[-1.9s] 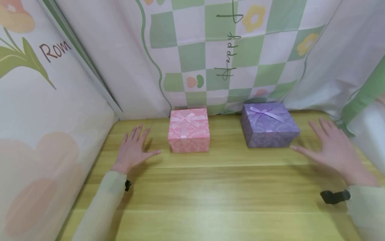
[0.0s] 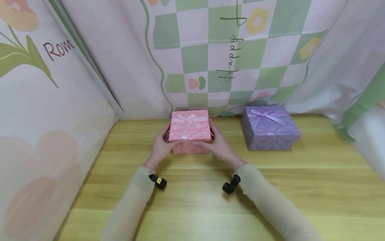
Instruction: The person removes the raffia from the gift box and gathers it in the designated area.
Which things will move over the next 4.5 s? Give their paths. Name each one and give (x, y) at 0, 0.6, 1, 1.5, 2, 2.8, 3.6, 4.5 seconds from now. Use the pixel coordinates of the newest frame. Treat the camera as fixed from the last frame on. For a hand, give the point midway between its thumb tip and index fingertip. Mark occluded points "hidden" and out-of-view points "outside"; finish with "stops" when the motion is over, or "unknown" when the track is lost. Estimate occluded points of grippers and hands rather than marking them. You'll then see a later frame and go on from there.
pink gift box lid: (189, 125) (190, 125) (190, 124) (189, 122) (187, 116) (183, 111) (172, 109) (169, 108)
left hand: (185, 130) (185, 131) (185, 130) (184, 127) (178, 118) (173, 118) (156, 114) (153, 114)
right hand: (211, 129) (211, 129) (211, 127) (211, 124) (210, 119) (213, 115) (207, 109) (201, 109)

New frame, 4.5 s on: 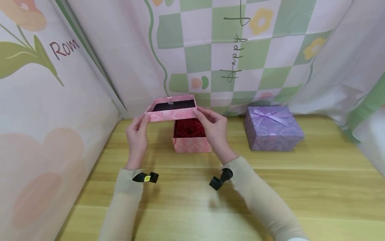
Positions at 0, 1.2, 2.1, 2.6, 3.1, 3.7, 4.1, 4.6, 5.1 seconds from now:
pink gift box lid: (171, 108) (136, 100) (134, 124) (140, 132) (141, 136) stops
left hand: (156, 113) (117, 110) (118, 130) (127, 138) (129, 140) (132, 129) (145, 124) (163, 121) (178, 108)
right hand: (203, 109) (168, 112) (157, 134) (161, 140) (161, 145) (159, 147) (171, 139) (206, 123) (208, 123)

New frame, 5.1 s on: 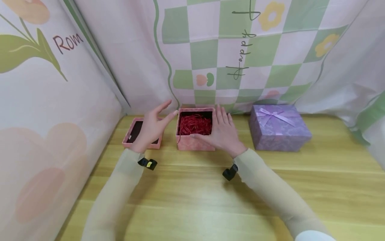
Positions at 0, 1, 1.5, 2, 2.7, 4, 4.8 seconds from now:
red raffia bunch: (196, 125) (201, 125) (203, 126) (203, 126) (203, 127) (200, 122) (196, 117)
left hand: (182, 105) (210, 124) (212, 127) (211, 131) (209, 130) (207, 119) (202, 108)

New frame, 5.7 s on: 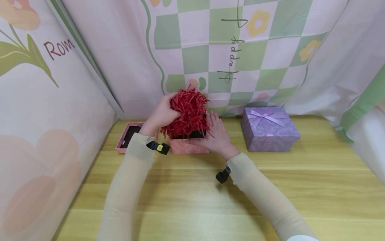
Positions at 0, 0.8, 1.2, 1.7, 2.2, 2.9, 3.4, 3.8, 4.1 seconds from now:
red raffia bunch: (188, 113) (181, 109) (171, 113) (149, 132) (141, 162) (139, 181) stops
left hand: (192, 104) (183, 99) (174, 102) (152, 123) (140, 153) (144, 171) (147, 165) (143, 158) (144, 155)

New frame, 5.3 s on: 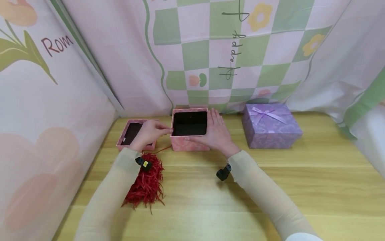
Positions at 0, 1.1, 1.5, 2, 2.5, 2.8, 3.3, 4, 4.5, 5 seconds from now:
left hand: (179, 131) (167, 130) (141, 152) (135, 155) (142, 140) (167, 126) (216, 118) (260, 132) stops

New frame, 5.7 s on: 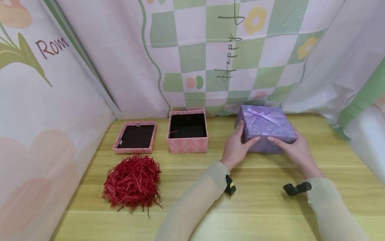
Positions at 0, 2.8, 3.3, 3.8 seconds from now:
purple gift box lid: (268, 123) (328, 107) (325, 144) (311, 143)
left hand: (258, 129) (310, 118) (318, 158) (305, 158)

